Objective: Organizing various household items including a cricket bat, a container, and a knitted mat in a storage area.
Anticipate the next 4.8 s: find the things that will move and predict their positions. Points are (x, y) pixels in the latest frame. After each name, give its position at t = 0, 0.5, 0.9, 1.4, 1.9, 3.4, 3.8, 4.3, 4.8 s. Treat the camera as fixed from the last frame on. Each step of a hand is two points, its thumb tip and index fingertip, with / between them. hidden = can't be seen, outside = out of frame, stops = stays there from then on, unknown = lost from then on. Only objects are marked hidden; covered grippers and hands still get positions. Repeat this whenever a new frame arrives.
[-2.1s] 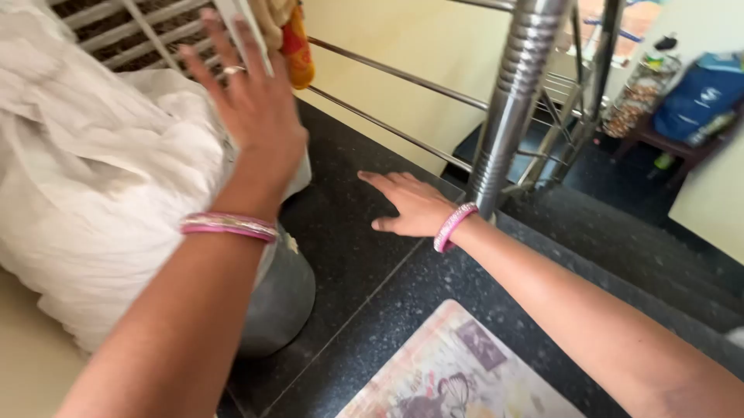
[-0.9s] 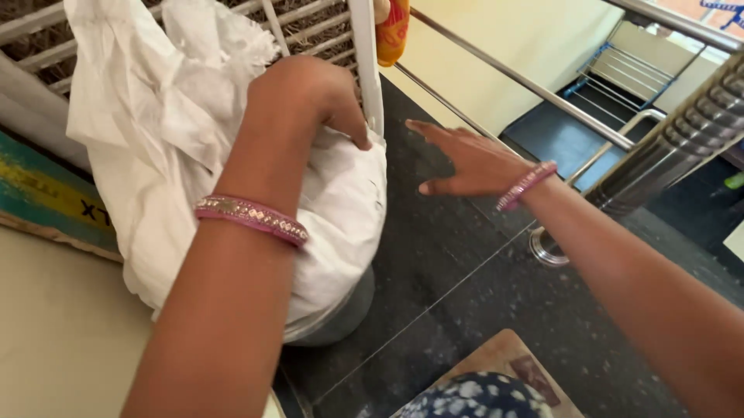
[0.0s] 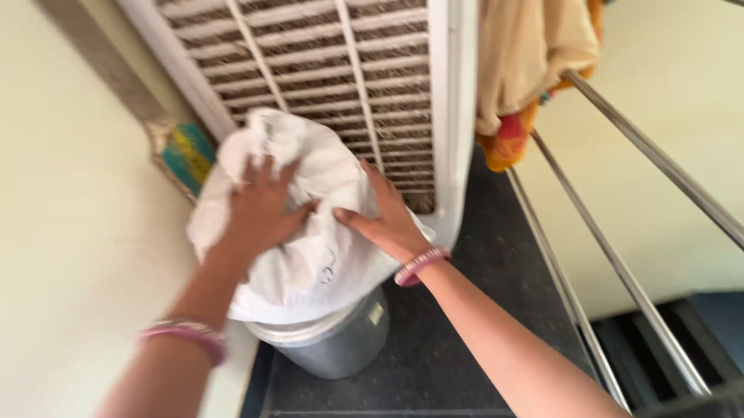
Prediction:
white woven sack: (305, 226) (313, 204) (339, 174) (333, 184) (493, 276) (491, 337) stops
left hand: (311, 207)/(286, 152) (305, 149)/(286, 104) (284, 126)/(259, 116) (291, 152)/(235, 141) (453, 263)/(376, 242) (272, 242)/(235, 225) (256, 277)/(211, 263) (258, 283)/(229, 258) (224, 239)/(245, 239)
right hand: (336, 217)/(368, 161) (352, 180)/(380, 143) (419, 170)/(452, 162) (437, 163)/(432, 159) (601, 208)/(556, 201) (316, 236)/(346, 196) (298, 266)/(330, 220) (326, 270)/(344, 235) (275, 255)/(290, 219)

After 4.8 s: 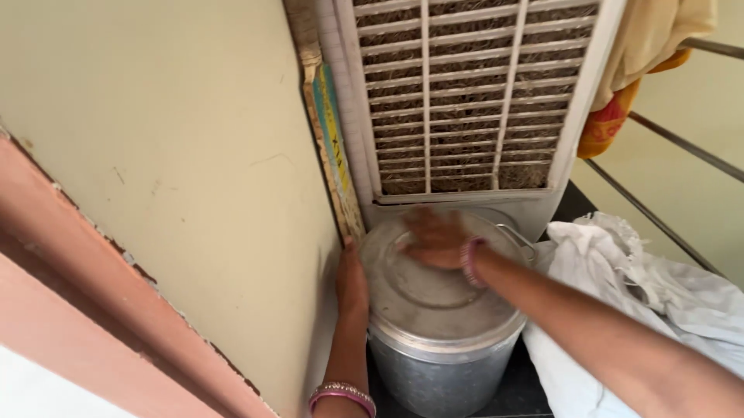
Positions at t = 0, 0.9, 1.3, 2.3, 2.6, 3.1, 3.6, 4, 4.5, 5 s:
left hand: (344, 239)/(349, 241) (411, 242)/(368, 224) (488, 240)/(465, 217) (370, 254)/(365, 244) (375, 250)/(371, 241) (387, 243)/(377, 245) (383, 245)/(346, 244) (379, 251)/(350, 251) (495, 315)/(506, 295) (359, 253)/(346, 243)
right hand: (399, 253)/(401, 218) (481, 305)/(480, 259) (487, 309)/(504, 253) (450, 303)/(449, 264) (416, 306)/(411, 267) (474, 367)/(446, 348) (479, 325)/(467, 259) (488, 321)/(471, 261) (481, 302)/(471, 256) (407, 363)/(386, 323)

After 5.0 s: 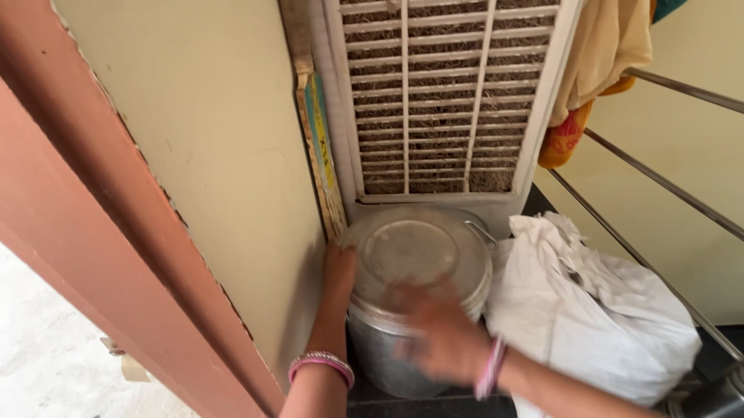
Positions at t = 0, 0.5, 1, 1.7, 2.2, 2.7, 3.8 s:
wooden FLX cricket bat: (317, 137) (317, 137) (317, 137) (317, 137) (317, 137) (317, 137) (339, 118)
left hand: (352, 249)/(339, 239) (351, 237)/(337, 233) (314, 266)/(322, 271) (350, 256)/(323, 249) (350, 266)/(308, 254) (367, 262)/(339, 244) (340, 151)/(328, 147)
right hand: (393, 355)/(375, 316) (381, 219)/(396, 191) (427, 348)/(389, 323) (425, 297)/(417, 271) (421, 272)/(410, 249) (421, 271)/(419, 246) (363, 160)/(360, 119)

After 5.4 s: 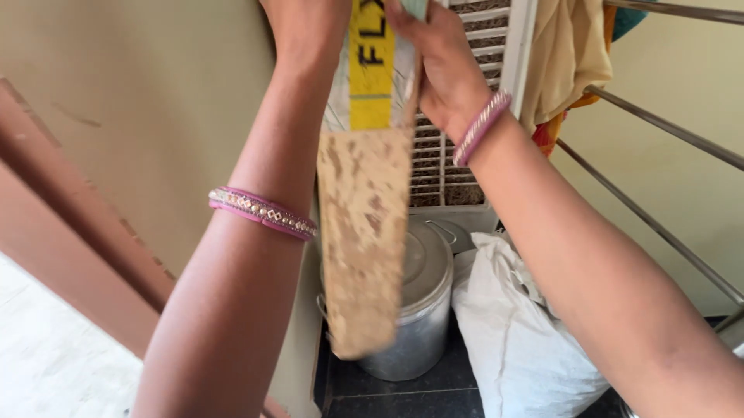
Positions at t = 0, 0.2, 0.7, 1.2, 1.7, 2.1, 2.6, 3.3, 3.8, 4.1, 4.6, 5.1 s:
wooden FLX cricket bat: (372, 81) (396, 116) (418, 210) (407, 212) (392, 205) (569, 118) hidden hidden hidden hidden hidden hidden
left hand: outside outside (404, 3)/(371, 13) outside outside unknown
right hand: (393, 15)/outside (403, 65)/(393, 68) (428, 180)/(415, 178) (428, 188)/(424, 176) (397, 217)/(392, 203) (476, 156)/(465, 144) outside unknown

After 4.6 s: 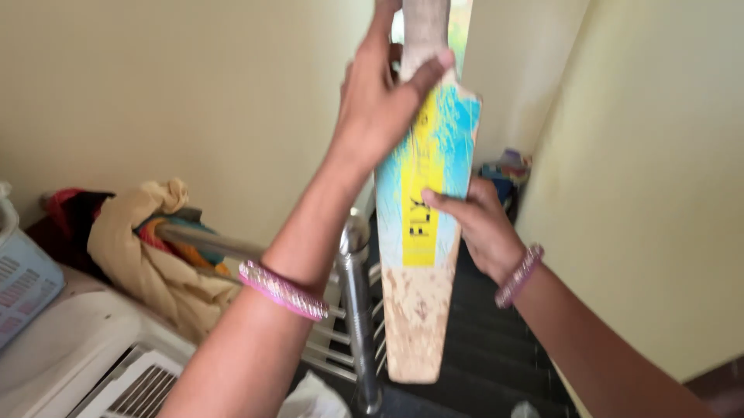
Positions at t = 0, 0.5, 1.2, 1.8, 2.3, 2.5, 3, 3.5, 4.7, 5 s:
wooden FLX cricket bat: (421, 221) (408, 219) (424, 198) (459, 158) (452, 132) (449, 128) (449, 123) (451, 131) (465, 133) (463, 126)
left hand: (450, 56)/outside (431, 60)/(396, 17) (467, 67)/(442, 3) (487, 53)/(472, 2) (476, 30)/outside (475, 29)/outside (476, 33)/(464, 14) (480, 48)/(470, 16) (490, 59)/(482, 32) (490, 55)/(482, 26)
right hand: (427, 194)/(416, 181) (419, 186)/(416, 173) (438, 168)/(441, 148) (465, 133)/(467, 122) (459, 109)/(465, 100) (457, 104)/(465, 94) (459, 99)/(468, 92) (463, 111)/(470, 104) (473, 114)/(478, 107) (473, 110)/(478, 104)

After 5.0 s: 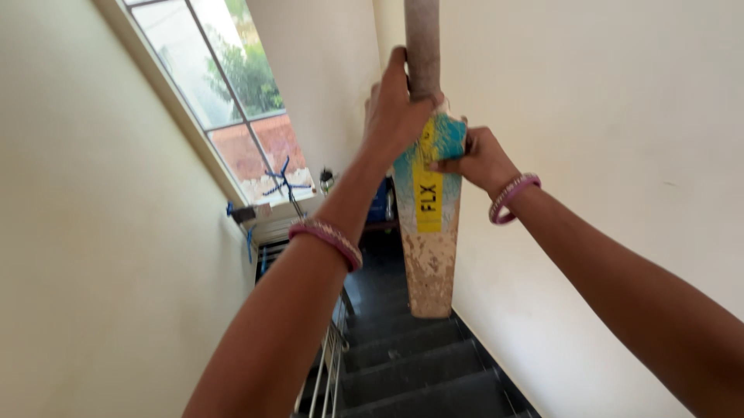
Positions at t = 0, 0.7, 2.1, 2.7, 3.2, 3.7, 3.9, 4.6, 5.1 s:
wooden FLX cricket bat: (429, 197) (422, 200) (418, 196) (414, 190) (408, 187) (405, 168) (412, 161) (409, 168) (409, 169)
left hand: (440, 100)/(417, 65) (433, 107)/(411, 69) (424, 110)/(401, 72) (419, 100)/(398, 65) (414, 106)/(393, 74) (406, 80)/(386, 67) (403, 73)/(387, 61) (410, 81)/(394, 68) (411, 87)/(392, 61)
right hand: (432, 171)/(434, 160) (425, 172)/(429, 161) (418, 171)/(419, 159) (415, 162)/(416, 151) (411, 165)/(411, 153) (406, 141)/(405, 130) (407, 134)/(405, 122) (408, 142)/(408, 130) (409, 145)/(410, 134)

